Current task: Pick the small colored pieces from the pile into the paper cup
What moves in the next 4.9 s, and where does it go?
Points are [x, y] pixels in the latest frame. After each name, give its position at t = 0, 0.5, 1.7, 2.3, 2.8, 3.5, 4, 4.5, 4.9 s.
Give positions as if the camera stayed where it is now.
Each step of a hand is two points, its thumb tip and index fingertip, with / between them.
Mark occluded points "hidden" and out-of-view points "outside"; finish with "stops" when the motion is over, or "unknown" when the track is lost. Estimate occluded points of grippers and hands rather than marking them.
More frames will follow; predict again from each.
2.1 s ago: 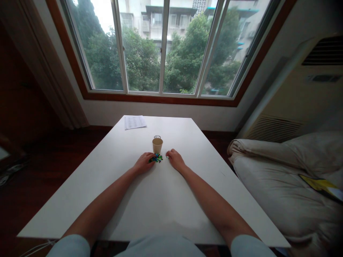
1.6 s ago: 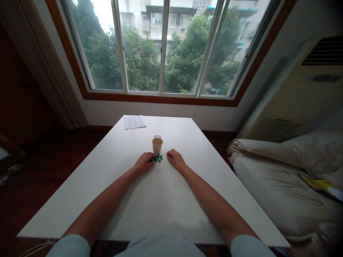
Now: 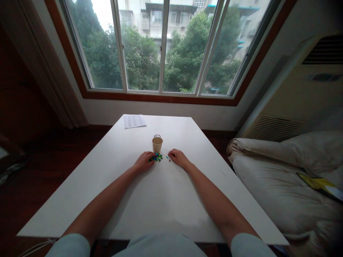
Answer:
right hand: [172, 156]/[169, 157] [170, 159]/[167, 159] [165, 160]/[163, 161] [164, 160]/[163, 161] [164, 157]/[163, 158] [165, 147]/[164, 147] [161, 138]/[160, 138] [168, 144]/[167, 145] [164, 154]/[166, 154]

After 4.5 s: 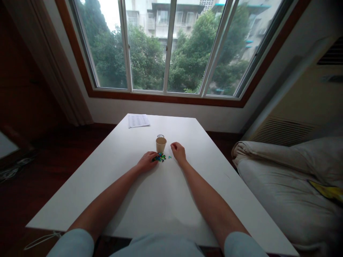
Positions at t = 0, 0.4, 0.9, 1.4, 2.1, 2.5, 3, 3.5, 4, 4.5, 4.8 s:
right hand: [172, 145]/[171, 146] [168, 155]/[170, 155] [168, 156]/[169, 155] [169, 156]/[169, 155] [167, 157]/[168, 156] [166, 156]/[165, 156] [167, 154]/[164, 154] [167, 151]/[165, 150] stops

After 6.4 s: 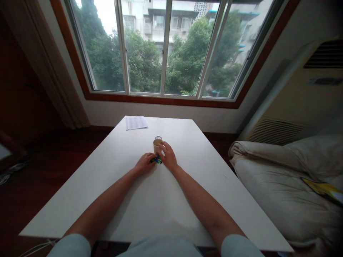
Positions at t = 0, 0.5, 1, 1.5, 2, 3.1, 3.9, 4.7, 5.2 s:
right hand: [160, 152]/[159, 144] [169, 147]/[169, 143] [169, 148]/[168, 146] [168, 148]/[166, 148] [167, 148]/[166, 149] [167, 149]/[166, 150] [167, 149]/[165, 150] [171, 151]/[170, 152] [170, 151]/[169, 153]

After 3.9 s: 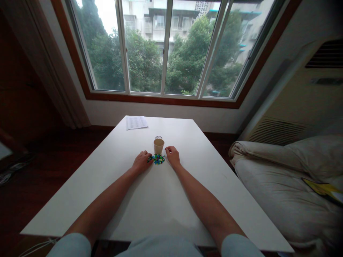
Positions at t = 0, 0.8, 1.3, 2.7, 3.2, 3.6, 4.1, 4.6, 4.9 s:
left hand: [153, 160]/[152, 158] [152, 158]/[153, 158] [152, 157]/[153, 158] [159, 144]/[160, 143] [161, 145]/[162, 145] [158, 146]/[160, 145] [151, 148]/[152, 143] [150, 146]/[150, 144] [153, 151]/[152, 153]
right hand: [167, 149]/[166, 150] [172, 151]/[171, 152] [171, 151]/[170, 152] [170, 151]/[169, 152] [169, 151]/[169, 153] [166, 152]/[165, 154] [157, 160]/[158, 158] stops

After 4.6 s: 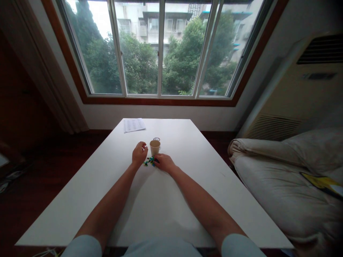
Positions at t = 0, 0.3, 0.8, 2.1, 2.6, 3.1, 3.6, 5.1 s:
left hand: [146, 148]/[147, 146] [150, 153]/[150, 155] [151, 159]/[148, 158] [147, 164]/[144, 163] [151, 165]/[148, 165] [150, 160]/[150, 158] [143, 153]/[143, 152] [152, 159]/[152, 158]
right hand: [155, 162]/[156, 161] [156, 162]/[156, 161] [156, 158]/[155, 158] [157, 158]/[156, 158] [162, 155]/[165, 154] [160, 156]/[164, 156] [161, 157]/[162, 157] [160, 157]/[161, 158]

